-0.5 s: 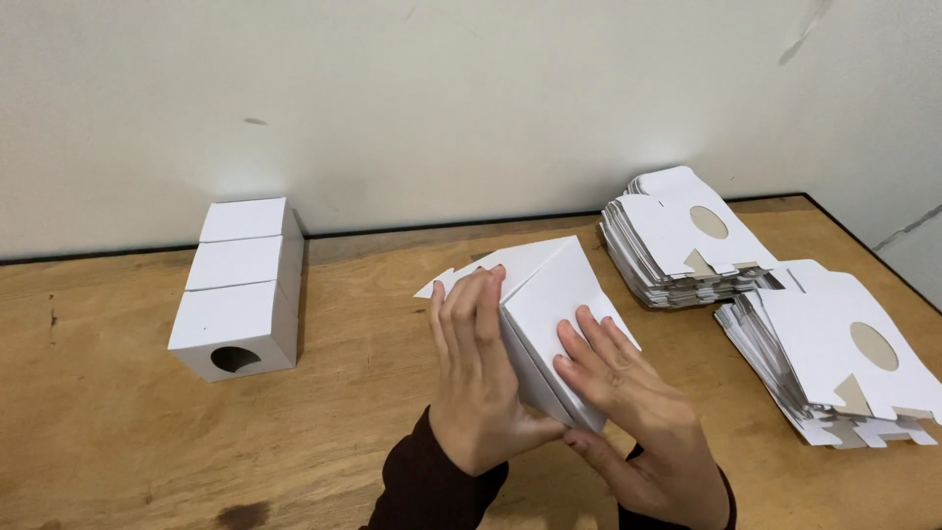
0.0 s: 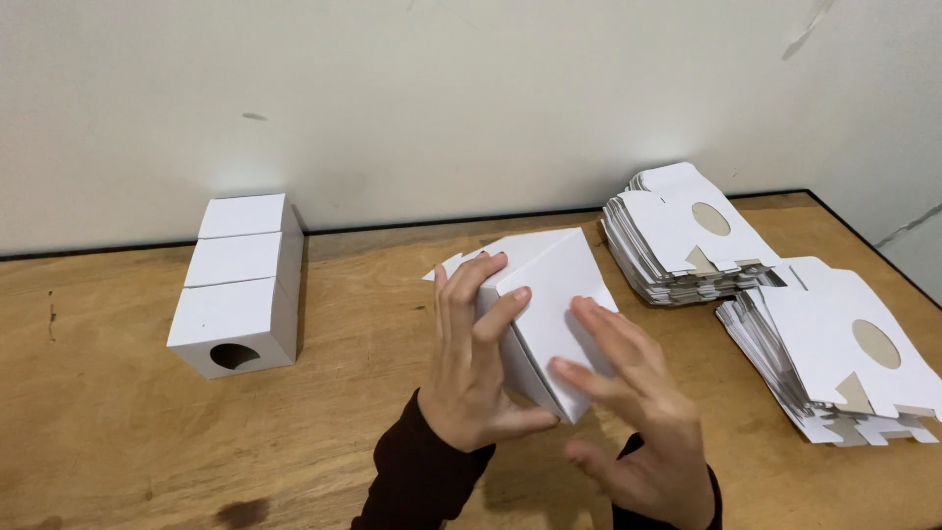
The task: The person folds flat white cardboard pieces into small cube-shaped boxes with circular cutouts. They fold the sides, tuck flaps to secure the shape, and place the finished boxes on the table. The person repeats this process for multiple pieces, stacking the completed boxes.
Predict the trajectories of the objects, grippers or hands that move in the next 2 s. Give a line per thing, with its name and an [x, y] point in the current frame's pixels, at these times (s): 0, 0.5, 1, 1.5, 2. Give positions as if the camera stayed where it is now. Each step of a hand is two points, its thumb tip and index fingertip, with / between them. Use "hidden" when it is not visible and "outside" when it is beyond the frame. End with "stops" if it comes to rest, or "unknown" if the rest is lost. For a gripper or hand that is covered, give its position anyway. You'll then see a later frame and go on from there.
partly folded white cardboard box: [542, 317] [561, 326] [562, 322] [550, 313] [562, 329]
left hand: [579, 409]/[521, 300] [570, 426]/[513, 323] [565, 405]/[521, 313] [567, 380]/[531, 319] [562, 397]/[572, 327]
right hand: [566, 443]/[564, 357] [627, 354]/[649, 307] [627, 333]/[639, 291] [606, 304]/[610, 304] [625, 285]/[619, 310]

